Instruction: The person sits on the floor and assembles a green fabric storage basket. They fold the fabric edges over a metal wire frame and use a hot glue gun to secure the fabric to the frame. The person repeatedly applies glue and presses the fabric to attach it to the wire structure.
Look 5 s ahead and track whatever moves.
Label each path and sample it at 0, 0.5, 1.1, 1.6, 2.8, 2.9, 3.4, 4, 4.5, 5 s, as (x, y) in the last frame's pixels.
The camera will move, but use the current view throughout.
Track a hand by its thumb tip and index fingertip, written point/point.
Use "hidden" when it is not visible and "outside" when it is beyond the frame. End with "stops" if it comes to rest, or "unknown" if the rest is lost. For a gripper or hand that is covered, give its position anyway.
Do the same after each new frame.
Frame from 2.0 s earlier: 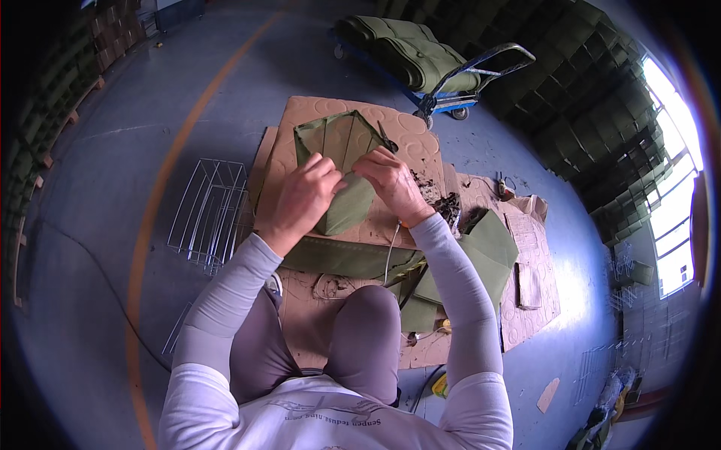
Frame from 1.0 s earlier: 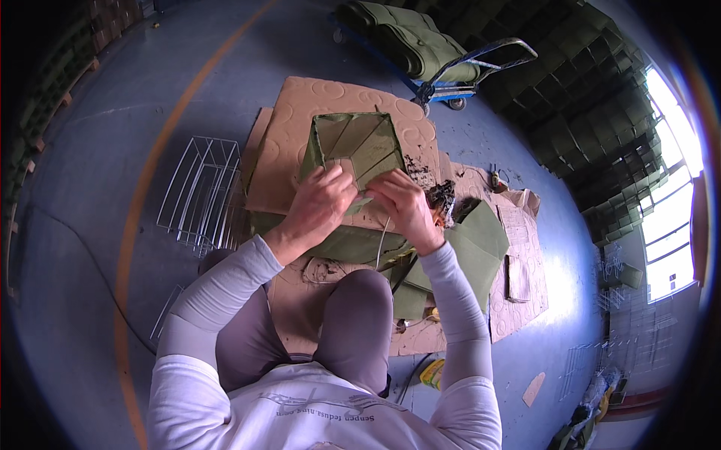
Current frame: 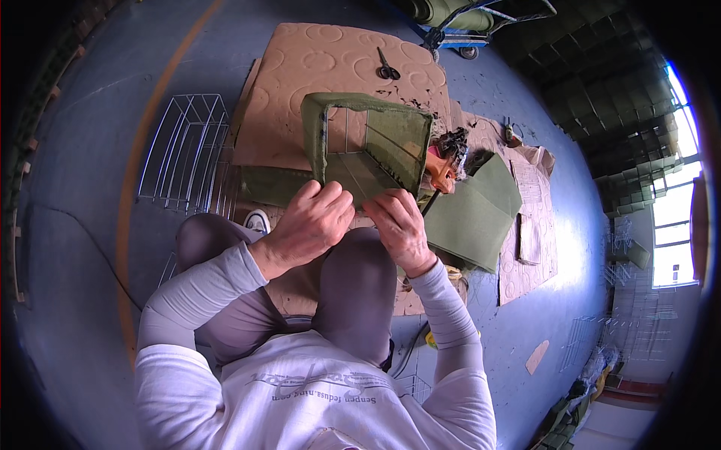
green fabric basket on wire frame: (368, 150) (373, 153) (368, 153) (367, 153) (352, 146) (358, 147) (362, 146) (361, 143) (358, 139) (356, 139)
orange hot glue gun: (443, 168) (443, 168) (443, 168) (443, 168) (443, 168) (443, 168) (446, 168) (453, 155) (453, 140) (463, 129)
glue-stained wooden block: (436, 129) (436, 129) (436, 129) (436, 129) (436, 129) (436, 129) (436, 129) (481, 162) (455, 118) (430, 125)
left hand: (340, 218)/(337, 211) (350, 138)/(347, 100) (346, 120)/(344, 109) (351, 127)/(348, 116) (312, 101)/(309, 92) (318, 102)/(315, 93) (325, 107)/(321, 98) stops
right hand: (371, 225)/(367, 201) (370, 218)/(370, 198) (375, 222)/(376, 201) (368, 230)/(364, 207) (442, 198)/(436, 196) (436, 180)/(425, 175) (435, 154)/(430, 151) (446, 152)/(441, 141) (459, 138)/(449, 125) (449, 122)/(442, 119)

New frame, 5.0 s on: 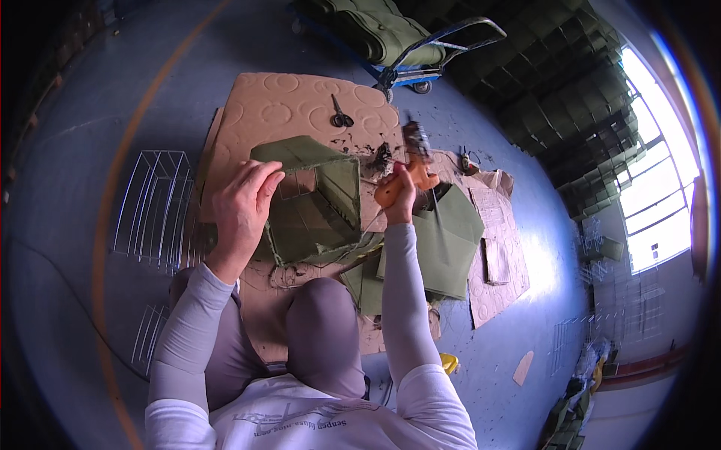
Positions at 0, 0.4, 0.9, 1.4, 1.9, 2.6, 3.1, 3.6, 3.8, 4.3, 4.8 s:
green fabric basket on wire frame: (310, 200) (308, 204) (318, 209) (323, 202) (317, 199) (316, 199) (314, 198) (313, 197) (312, 196) (312, 194) (318, 179)
orange hot glue gun: (412, 174) (460, 195) (432, 290) (380, 267) (363, 255) (352, 249) (347, 247) (344, 251) (345, 248) (346, 246) (428, 253)
left hand: (282, 173)/(276, 163) (277, 171)/(274, 162) (310, 195)/(305, 185) (327, 228)/(327, 214) (337, 231)/(337, 215) (340, 237)/(340, 221) (339, 236)/(339, 222) (337, 234)/(337, 218) (335, 232)/(337, 217) (330, 216)/(329, 201) (297, 135)/(291, 129)
right hand: (401, 166)/(395, 163) (454, 198)/(459, 174) (429, 314)/(424, 282) (399, 295)/(393, 291) (397, 282)/(394, 278) (387, 279)/(388, 275) (391, 281)/(393, 273) (387, 282)/(390, 269) (389, 281)/(389, 270) (397, 275)/(395, 271) (452, 256)/(427, 247)

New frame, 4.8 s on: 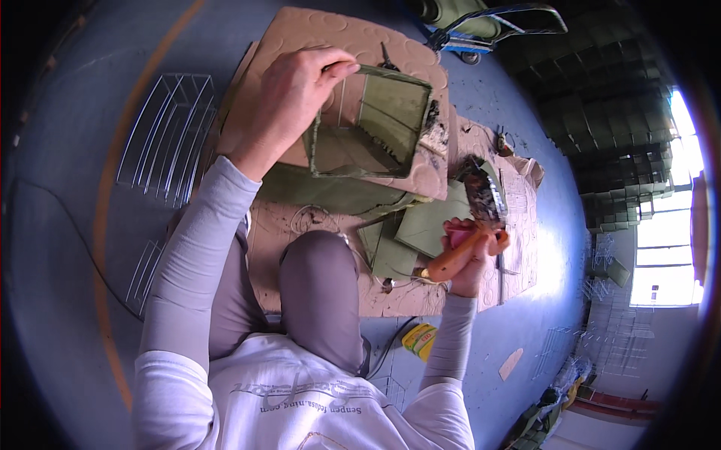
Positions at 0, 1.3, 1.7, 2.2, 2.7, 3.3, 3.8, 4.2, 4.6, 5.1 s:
green fabric basket on wire frame: (367, 121) (355, 102) (353, 97) (344, 87) (349, 84) (347, 84) (351, 90) (350, 151) (349, 143) (345, 110)
orange hot glue gun: (478, 231) (412, 152) (405, 157) stops
left hand: (352, 68)/(345, 60) (327, 44)/(319, 41) (332, 43)/(327, 42) (309, 18)/(306, 12) (323, 117)/(331, 102) (333, 114)/(333, 108) (331, 148)/(336, 138) (313, 228)/(323, 211) (311, 226)/(320, 204) (322, 174)/(326, 165)
right hand: (487, 237)/(461, 221) (409, 140)/(387, 128) (410, 172)/(430, 156) (390, 137)/(388, 123) (385, 129)/(385, 110) (378, 121)/(377, 111) (367, 150)/(367, 131) (355, 226)/(354, 216) (350, 224)/(349, 208) (357, 180)/(357, 164)

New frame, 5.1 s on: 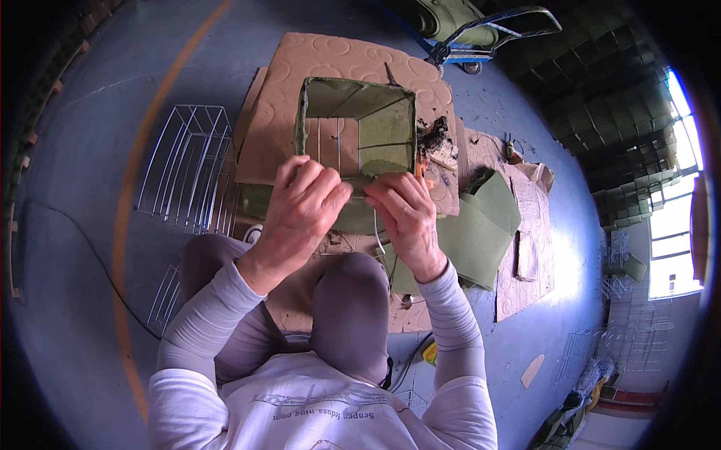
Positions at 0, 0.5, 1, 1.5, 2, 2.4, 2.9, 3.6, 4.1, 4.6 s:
green fabric basket on wire frame: (355, 137) (348, 110) (346, 107) (363, 143) (364, 171) (353, 150) (357, 143) (363, 152) (366, 179) (369, 181)
left hand: (338, 200)/(341, 191) (339, 123)/(337, 116) (340, 119)/(335, 117) (339, 209)/(347, 191) (338, 240)/(344, 232) (322, 190)/(320, 178) (326, 162)/(322, 151) (348, 215)/(349, 207) (345, 245)/(347, 240) (346, 248)/(351, 241)
right hand: (371, 203)/(371, 189) (365, 133)/(364, 116) (352, 126)/(355, 118) (366, 207)/(377, 192) (361, 258)/(376, 223) (471, 344)/(466, 346) (452, 373)/(443, 372) (485, 331)/(479, 337) (380, 265)/(392, 253) (466, 272)/(471, 268)

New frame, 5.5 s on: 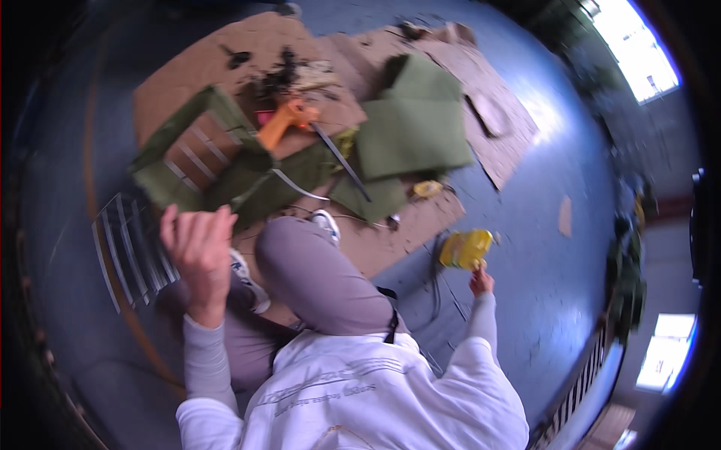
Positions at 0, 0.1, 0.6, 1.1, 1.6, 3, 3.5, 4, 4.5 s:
green fabric basket on wire frame: (205, 157) (201, 158) (211, 165) (217, 165) (221, 165) (197, 158) (177, 142) (181, 141) (174, 140)
left hand: (229, 217)/(225, 208) (232, 220)/(227, 210) (242, 224)/(236, 213) (242, 229)/(238, 218) (246, 237)/(243, 234) (222, 224)/(218, 218) (147, 178)/(143, 162) (153, 112)/(149, 111) (142, 126)/(144, 119)
right hand: (481, 261)/(474, 269) (481, 256)/(474, 267) (484, 212)/(482, 221) (276, 222)/(257, 204) (276, 224)/(254, 206) (256, 212)/(228, 196) (220, 185)/(203, 173) (215, 185)/(198, 175) (228, 171)/(210, 159)

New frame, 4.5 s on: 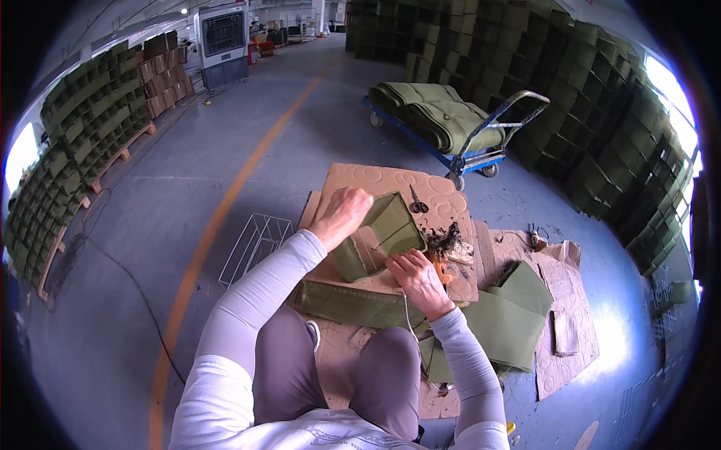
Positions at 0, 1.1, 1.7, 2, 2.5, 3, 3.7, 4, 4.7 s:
green fabric basket on wire frame: (377, 234) (381, 239) (363, 222) (362, 221) (376, 225) (380, 232) stops
left hand: (361, 205)/(366, 203) (369, 205)/(373, 202) (337, 191)/(334, 188) (333, 198)/(330, 188) (351, 199)/(351, 188) (353, 197)/(343, 200) (373, 199)/(386, 181) (372, 194)/(392, 179) (374, 198)/(380, 196)
right hand: (396, 278)/(391, 263) (375, 282)/(379, 264) (336, 258)/(344, 250) (336, 258)/(344, 253) (354, 258)/(361, 255) (355, 260)/(364, 251) (356, 262)/(362, 260) stops

